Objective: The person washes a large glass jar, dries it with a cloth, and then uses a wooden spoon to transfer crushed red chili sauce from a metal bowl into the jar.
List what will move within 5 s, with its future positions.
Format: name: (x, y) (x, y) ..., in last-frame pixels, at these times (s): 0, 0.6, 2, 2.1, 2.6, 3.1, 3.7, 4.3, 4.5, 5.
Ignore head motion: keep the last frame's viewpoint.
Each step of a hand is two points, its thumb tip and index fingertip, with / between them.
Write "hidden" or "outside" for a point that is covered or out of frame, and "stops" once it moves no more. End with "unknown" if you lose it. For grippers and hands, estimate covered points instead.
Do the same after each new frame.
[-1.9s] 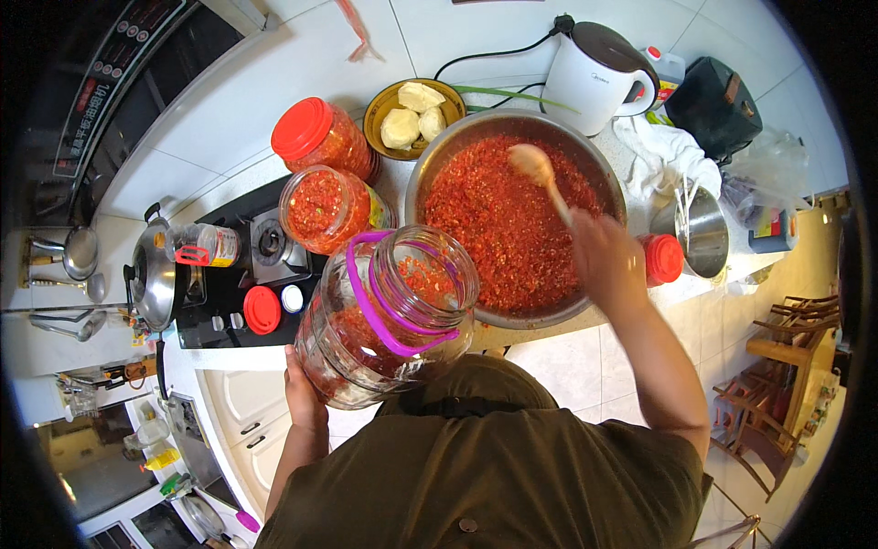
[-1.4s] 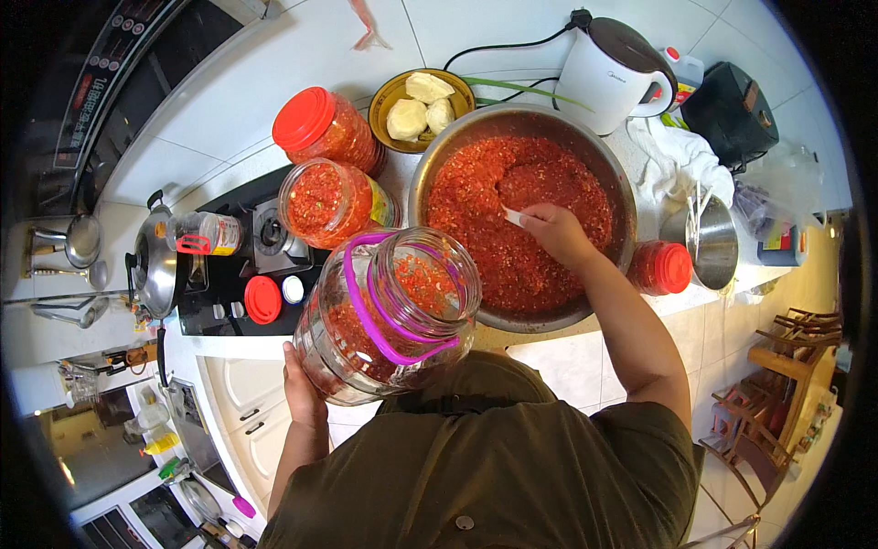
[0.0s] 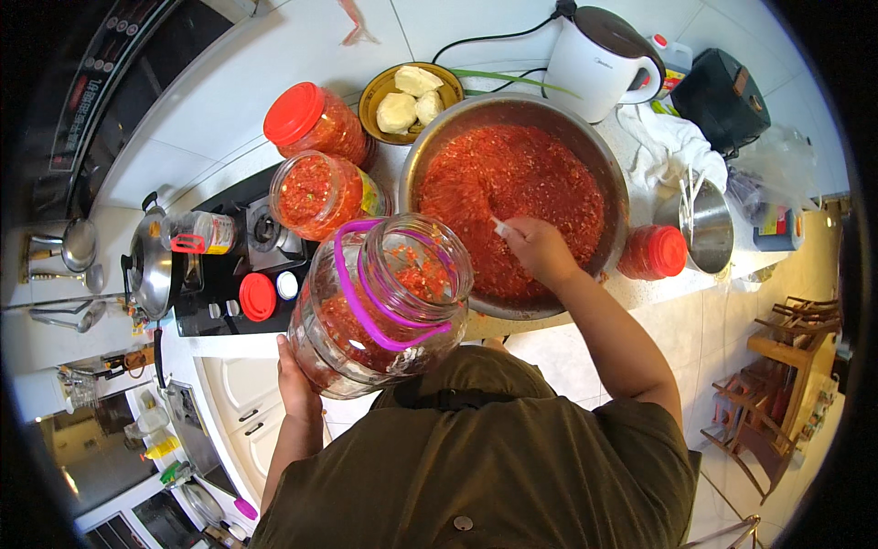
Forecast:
wooden spoon: (495, 221) (518, 219) (510, 216) (525, 217) (509, 220) (571, 250) (511, 218) (452, 265) (563, 182) (498, 223)
right hand: (505, 229)/(507, 234) (549, 244)/(543, 240) (534, 231)/(526, 228) (554, 242)/(544, 238) (557, 300)/(544, 262) (578, 277)/(579, 280) (535, 233)/(528, 230) (514, 334)/(491, 296) (589, 245)/(586, 226) (505, 230)/(503, 232)

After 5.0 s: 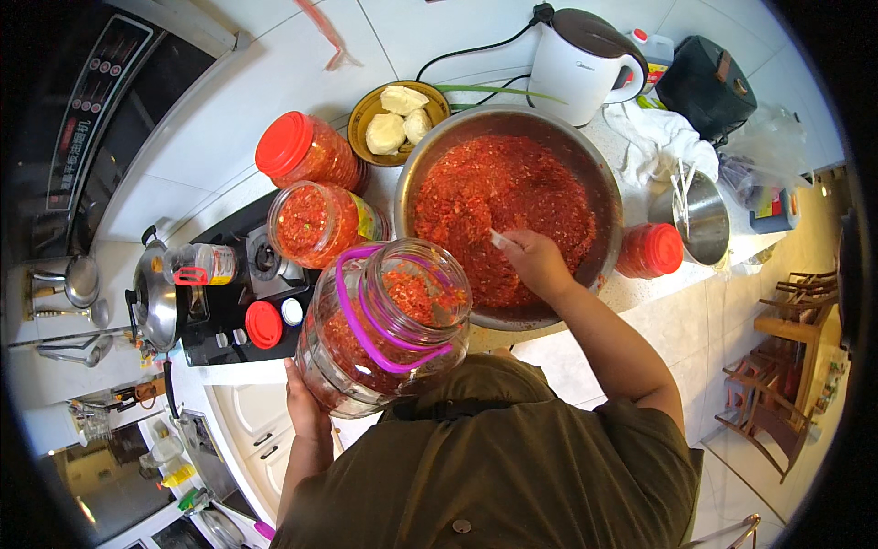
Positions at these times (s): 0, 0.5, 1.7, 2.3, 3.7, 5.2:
wooden spoon: (494, 236) (509, 230) (475, 233) (522, 227) (486, 246) (477, 253)
right hand: (501, 242)/(500, 244) (535, 249)/(526, 246) (483, 237)/(482, 236) (553, 255)/(545, 249) (508, 252)/(501, 253) (490, 257)/(491, 259)

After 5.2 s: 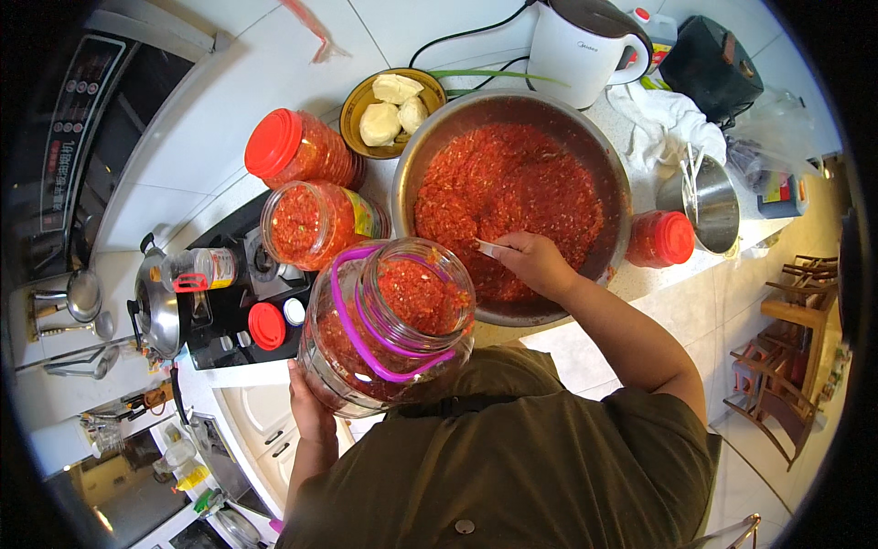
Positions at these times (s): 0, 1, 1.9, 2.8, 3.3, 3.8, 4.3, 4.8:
wooden spoon: (480, 246) (510, 232) (494, 232) (583, 250) (478, 251) (521, 211) (484, 270) (526, 219)
right hand: (494, 250)/(495, 251) (563, 308)/(550, 274) (522, 241)/(515, 241) (602, 290)/(601, 277) (499, 252)/(498, 260) (561, 232)/(550, 229) (544, 343)/(532, 310) (533, 233)/(533, 231)

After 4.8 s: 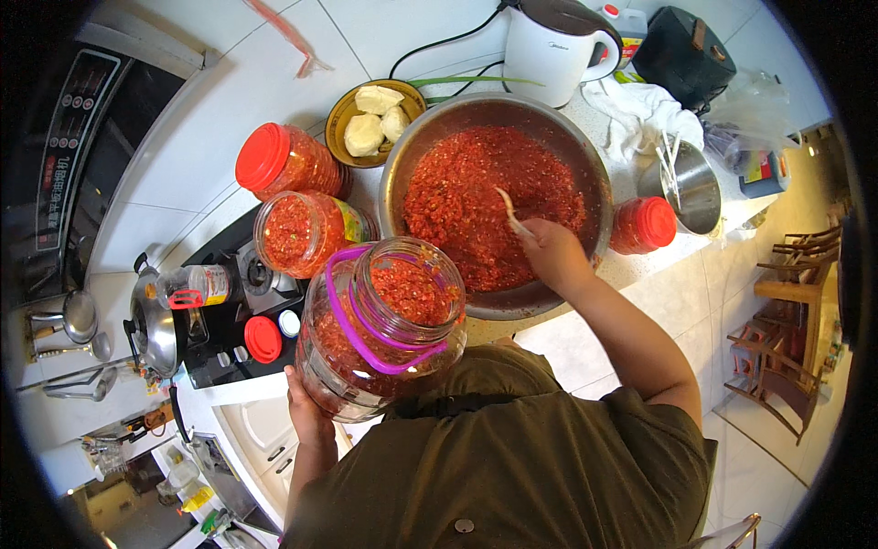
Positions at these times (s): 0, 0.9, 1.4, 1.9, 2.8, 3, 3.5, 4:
wooden spoon: (512, 217) (498, 227) (551, 207) (522, 268) (506, 211) (465, 279) (542, 149) (450, 213)
right hand: (519, 230)/(519, 228) (536, 255)/(530, 246) (588, 260)/(580, 241) (529, 279)/(537, 284) (544, 241)/(532, 236) (514, 343)/(507, 310) (560, 179)/(562, 176) (474, 214)/(472, 219)

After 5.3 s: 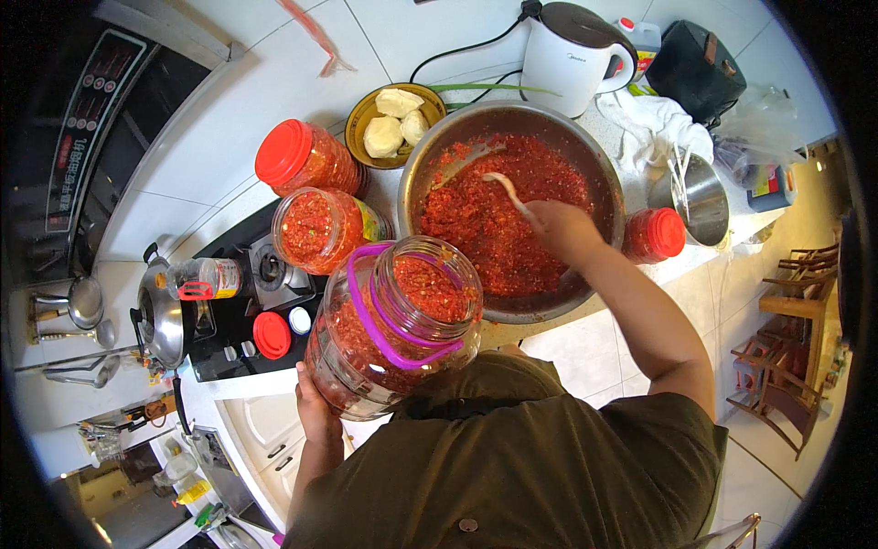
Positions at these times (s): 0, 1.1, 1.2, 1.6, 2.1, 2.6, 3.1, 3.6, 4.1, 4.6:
wooden spoon: (513, 198) (465, 279) (475, 272) (528, 215) (477, 245) (530, 235) (528, 215) (497, 178) (478, 253) (526, 231)
right hand: (530, 217)/(532, 212) (538, 334)/(517, 303) (543, 330)/(522, 299) (545, 244)/(540, 234) (505, 246)/(502, 249) (572, 260)/(560, 250) (577, 271)/(565, 246) (516, 200)/(513, 194) (505, 254)/(500, 260) (565, 256)/(554, 249)

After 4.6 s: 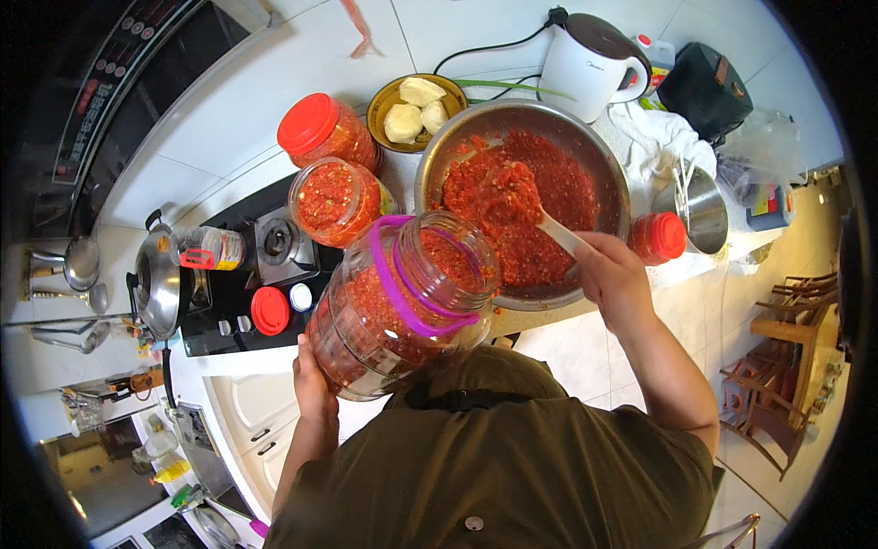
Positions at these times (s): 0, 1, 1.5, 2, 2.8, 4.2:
wooden spoon: (540, 220) (529, 233) (488, 235) (518, 248) (517, 201) (544, 216)
right hand: (577, 246)/(565, 240) (546, 251)/(545, 251) (524, 239)/(517, 243) (556, 289)/(547, 272) (532, 219)/(530, 218) (578, 286)/(575, 255)

